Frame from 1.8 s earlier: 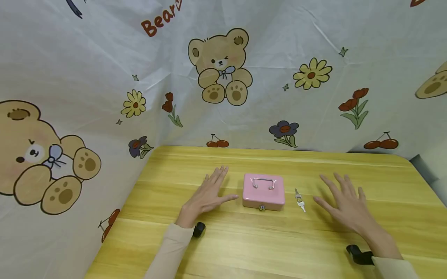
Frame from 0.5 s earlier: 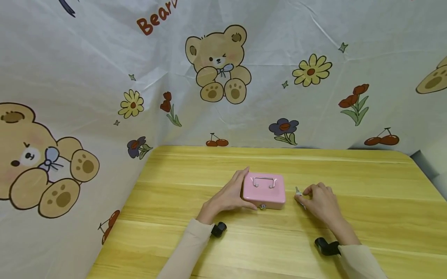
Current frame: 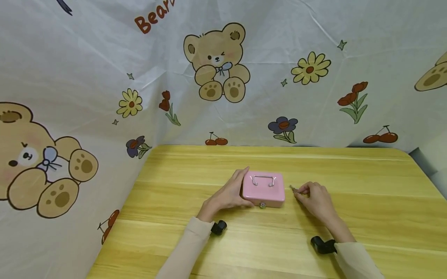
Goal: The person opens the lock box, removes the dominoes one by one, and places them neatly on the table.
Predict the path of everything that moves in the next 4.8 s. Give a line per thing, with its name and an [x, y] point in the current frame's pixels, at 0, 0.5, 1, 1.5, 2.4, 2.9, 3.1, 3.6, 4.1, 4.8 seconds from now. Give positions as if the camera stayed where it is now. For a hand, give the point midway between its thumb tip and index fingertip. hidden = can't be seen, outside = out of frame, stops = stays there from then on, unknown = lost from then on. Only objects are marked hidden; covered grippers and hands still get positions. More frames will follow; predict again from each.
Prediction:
small silver keys on a ring: [295, 191] [296, 193] [296, 193] [276, 205] [269, 199] [267, 198] [267, 198] [267, 199] [263, 204] [261, 205]
left hand: [255, 186] [254, 185] [254, 183] [255, 179] stops
right hand: [301, 195] [301, 196] [300, 196] [281, 210] [274, 205] [272, 203] [271, 203] [271, 204] [268, 202] [267, 203]

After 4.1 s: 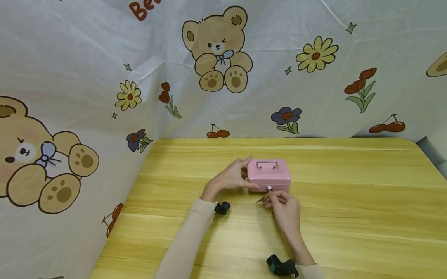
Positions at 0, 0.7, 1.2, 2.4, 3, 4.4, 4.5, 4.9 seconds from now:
right hand: [271, 195] [270, 196] [299, 190] [286, 180] [289, 166] [291, 156] [292, 156] [297, 160]

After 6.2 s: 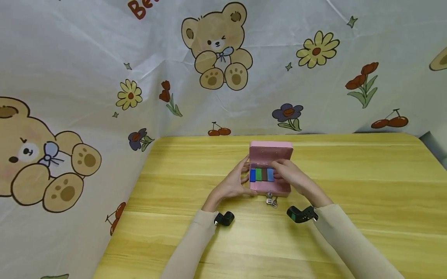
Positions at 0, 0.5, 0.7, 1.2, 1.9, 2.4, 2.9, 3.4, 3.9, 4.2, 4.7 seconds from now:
light blue domino: [270, 174] [270, 174] [270, 174] [270, 174] [270, 174] [269, 175] [272, 173] [299, 173] [304, 177] stops
right hand: [276, 164] [276, 165] [274, 165] [276, 168] [276, 169] [274, 173] [277, 170] [305, 169] [310, 174] [311, 175] [308, 167]

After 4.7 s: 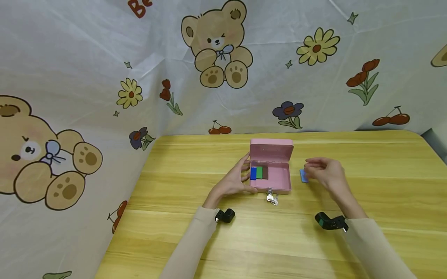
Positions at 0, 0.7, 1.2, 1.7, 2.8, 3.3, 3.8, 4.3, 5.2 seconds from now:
brown domino: [265, 173] [265, 173] [265, 172] [265, 171] [263, 172] [268, 167] [310, 170] [311, 174] hidden
right hand: [309, 165] [273, 171] [272, 170] [271, 170] [267, 172] [272, 168] [315, 166] [318, 170] [290, 162]

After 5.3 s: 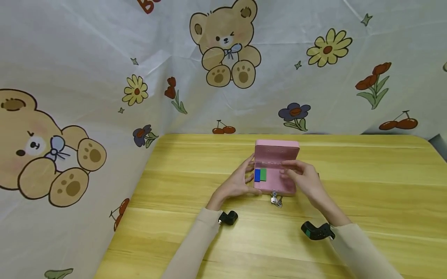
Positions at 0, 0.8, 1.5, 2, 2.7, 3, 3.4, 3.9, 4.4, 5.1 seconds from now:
green domino: [263, 174] [263, 174] [263, 173] [263, 172] [268, 171] [297, 173] [328, 178] [324, 179] stops
right hand: [288, 167] [271, 169] [268, 172] [268, 172] [275, 169] [303, 171] [335, 176] [332, 175] [334, 172] [275, 173]

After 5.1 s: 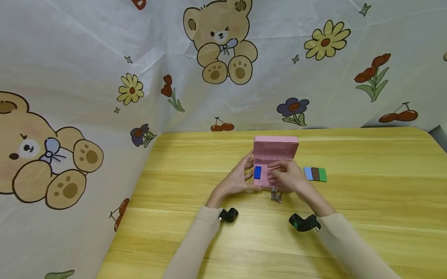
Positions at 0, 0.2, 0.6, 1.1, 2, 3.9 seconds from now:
dark blue domino: [258, 172] [258, 172] [257, 172] [257, 172] [255, 172] [336, 174]
right hand: [274, 170] [268, 169] [267, 168] [265, 169] [258, 170] [339, 171]

